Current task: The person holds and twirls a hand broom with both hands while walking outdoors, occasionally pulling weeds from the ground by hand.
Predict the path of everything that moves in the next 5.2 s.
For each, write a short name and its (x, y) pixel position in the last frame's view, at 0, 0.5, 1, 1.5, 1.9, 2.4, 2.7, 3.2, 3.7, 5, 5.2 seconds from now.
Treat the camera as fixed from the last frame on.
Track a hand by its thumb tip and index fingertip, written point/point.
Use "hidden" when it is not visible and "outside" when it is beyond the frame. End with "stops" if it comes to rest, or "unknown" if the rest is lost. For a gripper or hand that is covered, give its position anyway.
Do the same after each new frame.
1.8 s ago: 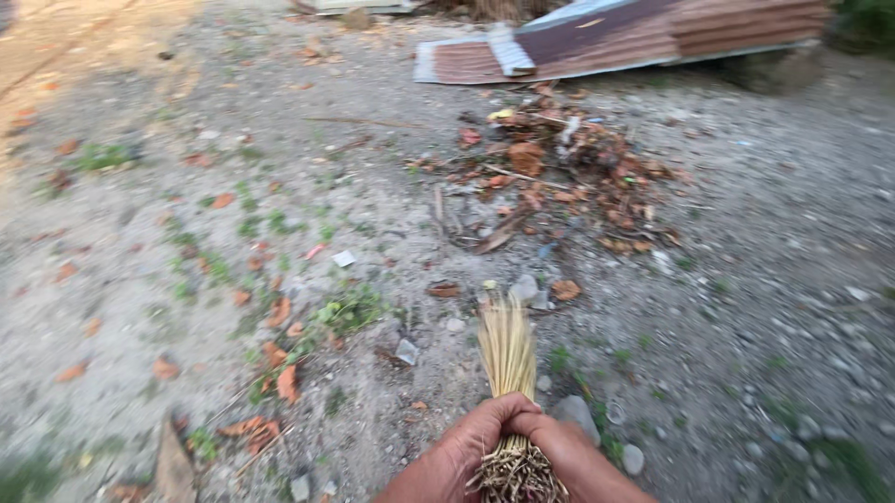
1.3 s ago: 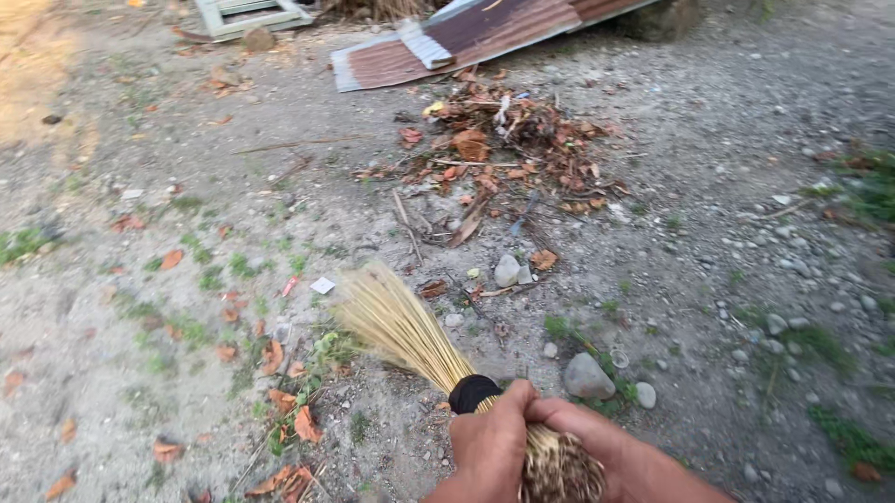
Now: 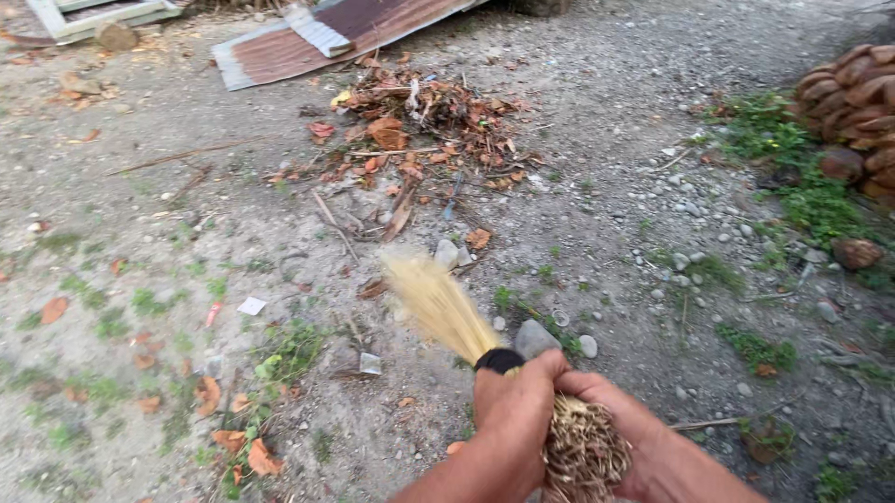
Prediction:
straw hand broom with black band: (489, 356) (575, 335) (602, 291) (575, 258) (558, 220) (568, 253) (502, 226) (522, 190) (565, 173) (568, 144) (555, 143)
left hand: (550, 365)/(522, 381) (513, 293)/(497, 327) (613, 318)/(623, 305) (616, 275)/(621, 289) (593, 226)/(603, 235) (569, 238)/(584, 250) (559, 237)/(541, 252) (543, 195)/(548, 204) (569, 179)/(578, 188) (591, 151)/(589, 170) (570, 147)/(572, 160)
right hand: (569, 387)/(552, 394) (574, 302)/(565, 315) (590, 321)/(586, 330) (617, 282)/(603, 290) (594, 214)/(577, 224) (566, 219)/(552, 230) (574, 234)/(557, 250) (552, 180)/(539, 193) (573, 179)/(565, 184) (610, 135)/(596, 144) (560, 128)/(554, 135)

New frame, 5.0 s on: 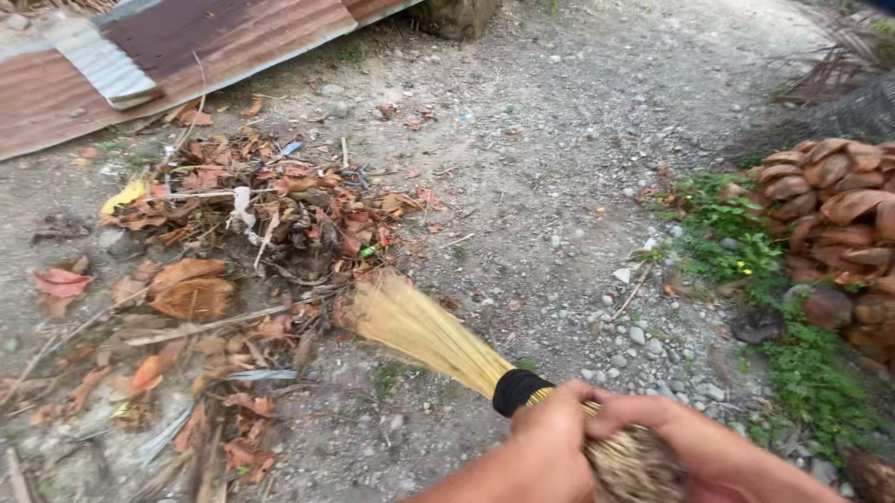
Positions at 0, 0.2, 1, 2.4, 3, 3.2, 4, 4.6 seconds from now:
straw hand broom with black band: (503, 381) (482, 360) (473, 309) (378, 230) (372, 170) (474, 151) (404, 155) (246, 135)
pile of dry leaves and twigs: (245, 245) (245, 245) (310, 229) (246, 190) (279, 139) (309, 86) (255, 127) (219, 139)
left hand: (553, 379)/(552, 409) (514, 345)/(520, 367) (487, 294)/(507, 300) (432, 231)/(439, 253) (424, 173)/(429, 197) (509, 156)/(511, 172) (416, 159)/(435, 161) (285, 137)/(293, 160)
right hand: (591, 426)/(560, 421) (484, 357)/(474, 367) (479, 317)/(475, 341) (451, 258)/(421, 243) (451, 167)/(417, 169) (513, 149)/(497, 155) (415, 148)/(414, 158) (299, 125)/(276, 134)

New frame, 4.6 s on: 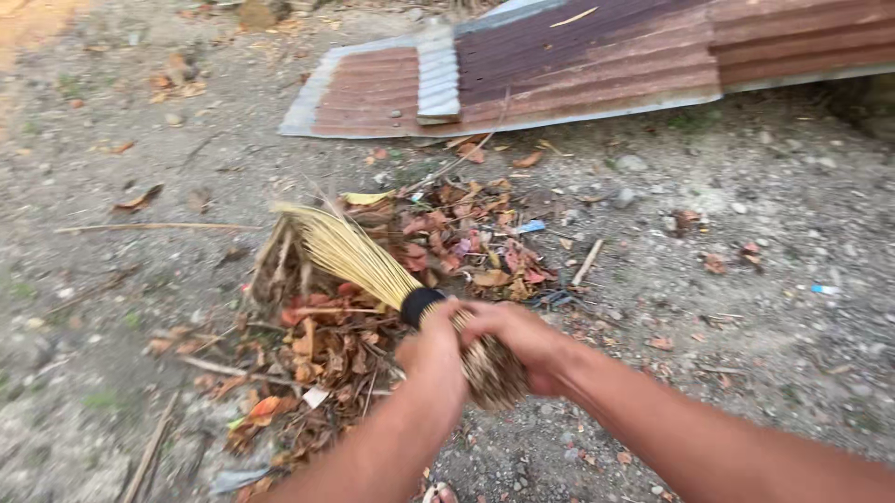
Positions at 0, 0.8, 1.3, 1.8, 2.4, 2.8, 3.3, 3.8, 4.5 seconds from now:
straw hand broom with black band: (406, 293) (508, 233) (558, 245) (641, 230) (608, 241) (754, 363) (670, 327) (686, 329) (707, 292)
pile of dry leaves and twigs: (371, 293) (426, 267) (386, 232) (400, 252) stops
left hand: (452, 302)/(450, 323) (550, 243)/(548, 267) (575, 245)/(571, 263) (645, 235)/(656, 249) (557, 253)/(544, 290) (527, 226)/(516, 260) (542, 227)/(531, 254) (593, 231)/(577, 264) (645, 197)/(619, 233)
right hand: (465, 339)/(438, 315) (586, 277)/(547, 250) (599, 253)/(584, 261) (643, 226)/(631, 242) (629, 276)/(621, 294) (711, 348)/(709, 364) (703, 397)/(693, 409) (691, 346)/(686, 370) (728, 298)/(718, 319)

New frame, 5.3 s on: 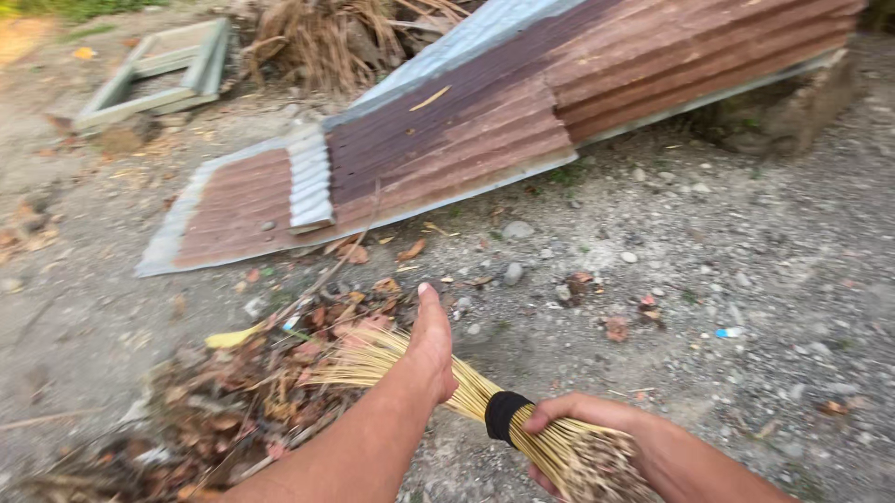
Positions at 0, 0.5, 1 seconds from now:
straw hand broom with black band: (489, 405) (756, 376) (682, 245)
left hand: (424, 288)/(440, 317) (562, 240)/(554, 273) (550, 185)/(541, 216)
right hand: (541, 417)/(537, 435) (729, 363)/(726, 384) (725, 256)/(734, 275)

